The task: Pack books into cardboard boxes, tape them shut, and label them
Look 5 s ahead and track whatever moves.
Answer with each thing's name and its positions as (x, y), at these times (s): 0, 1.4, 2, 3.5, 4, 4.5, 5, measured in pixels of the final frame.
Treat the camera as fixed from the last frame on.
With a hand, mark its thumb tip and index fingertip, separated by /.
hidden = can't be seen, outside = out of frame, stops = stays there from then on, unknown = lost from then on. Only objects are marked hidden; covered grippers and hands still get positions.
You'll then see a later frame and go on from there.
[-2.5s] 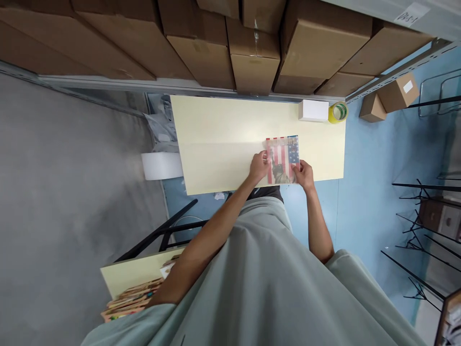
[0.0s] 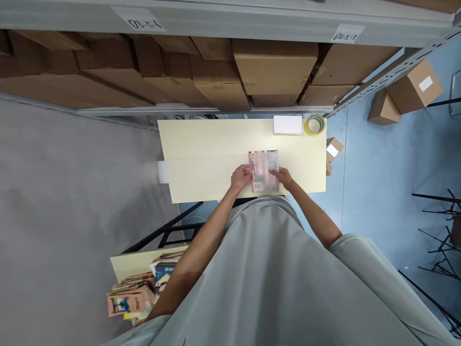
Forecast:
flag-cover book in translucent foam wrap: (264, 171) hidden (241, 176) stops
black and yellow utility knife: hidden outside outside (256, 143) (247, 174) (236, 168) (228, 167)
right hand: (267, 170)/(270, 173) (261, 170)/(261, 167) (264, 28)/(264, 14) (254, 150)/(259, 143) (244, 182)/(250, 179) (234, 177)/(240, 168) (227, 172)/(231, 160)

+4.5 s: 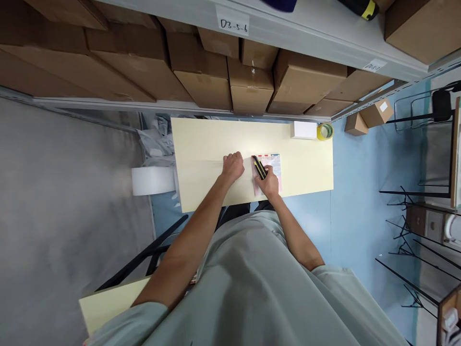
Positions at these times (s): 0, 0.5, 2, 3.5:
black and yellow utility knife: (259, 168) (252, 167) (253, 179) (278, 189)
right hand: (259, 177)/(263, 168) (252, 172)/(254, 160) (258, 187)/(255, 175) (279, 197)/(281, 185)

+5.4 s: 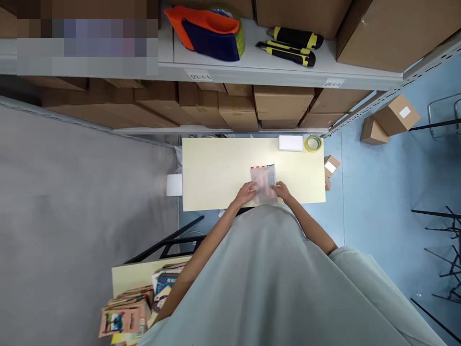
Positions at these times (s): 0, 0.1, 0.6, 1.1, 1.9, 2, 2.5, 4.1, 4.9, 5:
flag-cover book in translucent foam wrap: (264, 185) (264, 184) (266, 184) (268, 184) (269, 183) (268, 182) (268, 182) (232, 178) (192, 159) (192, 159)
left hand: (256, 190)/(256, 183) (256, 190)/(256, 183) (251, 181)/(253, 186) (255, 186)/(254, 186) (262, 194)/(263, 187) (261, 197)/(263, 187) (260, 197)/(263, 187) (223, 194)/(217, 188) (182, 170)/(183, 162) (184, 170)/(185, 163)
right hand: (268, 186)/(273, 187) (269, 186)/(273, 186) (274, 186)/(275, 185) (275, 186)/(277, 186) (275, 194)/(274, 192) (275, 194)/(274, 192) (274, 194)/(273, 191) (238, 188)/(250, 183) (205, 169)/(205, 165) (205, 170)/(206, 163)

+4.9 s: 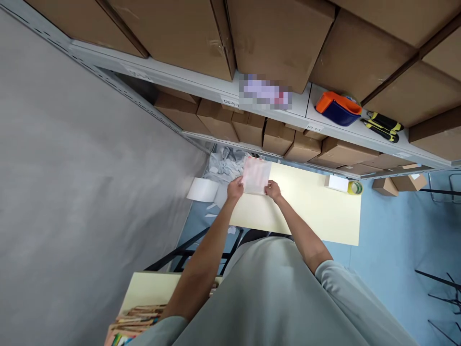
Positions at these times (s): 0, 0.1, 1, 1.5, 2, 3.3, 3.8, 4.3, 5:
brown cardboard box with white label: hidden hidden hidden hidden hidden outside outside outside (330, 222)
left hand: (244, 183)/(245, 176) (246, 184)/(246, 178) (263, 235)/(261, 236) outside/(236, 344) outside outside outside outside (315, 231)/(299, 212)
right hand: (265, 187)/(265, 184) (265, 188)/(265, 182) (283, 228)/(279, 222) (240, 339)/(236, 323) outside outside outside outside (364, 228)/(358, 219)

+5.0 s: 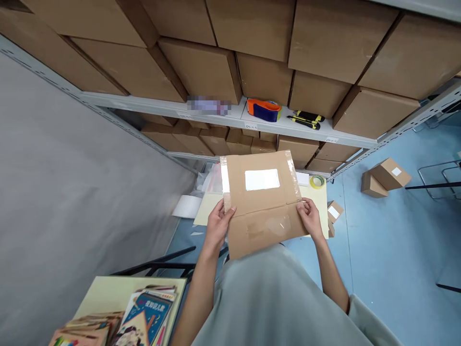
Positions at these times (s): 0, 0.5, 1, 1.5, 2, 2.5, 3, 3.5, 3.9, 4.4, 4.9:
brown cardboard box with white label: (262, 202) (249, 192) (251, 203) (250, 208) (251, 205) (259, 200) (263, 200) (263, 200) (263, 201) (263, 203) (266, 199)
left hand: (237, 205)/(233, 195) (246, 194)/(252, 191) (252, 205)/(255, 204) (250, 200)/(251, 203) (246, 194)/(249, 196) (239, 191)/(236, 186) (234, 199)/(236, 196) (251, 214)/(252, 203) (241, 203)/(235, 184) (247, 202)/(246, 193) (254, 191)/(248, 181)
right hand: (298, 205)/(300, 201) (285, 193)/(292, 177) (282, 202)/(279, 201) (282, 208)/(279, 205) (281, 205)/(284, 214) (288, 206)/(292, 217) (293, 197)/(292, 204) (273, 211)/(275, 206) (288, 211)/(293, 195) (281, 206)/(285, 200) (284, 197)/(291, 189)

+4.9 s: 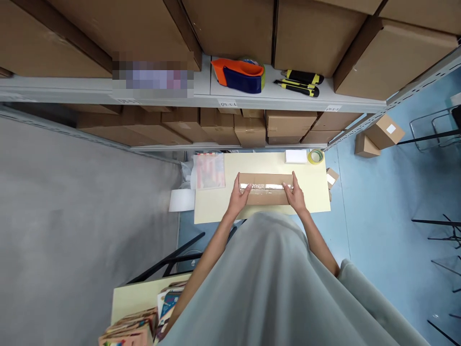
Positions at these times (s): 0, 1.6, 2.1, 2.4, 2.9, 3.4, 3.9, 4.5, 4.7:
brown cardboard box with white label: (266, 189) (281, 190) (277, 191) stops
orange and blue tape dispenser: (238, 75) (238, 75) (238, 75) (238, 75) (238, 75) (236, 74) (281, 164) (288, 192) (287, 192)
left hand: (251, 183)/(240, 171) (270, 190)/(265, 184) (268, 192)/(264, 184) unknown

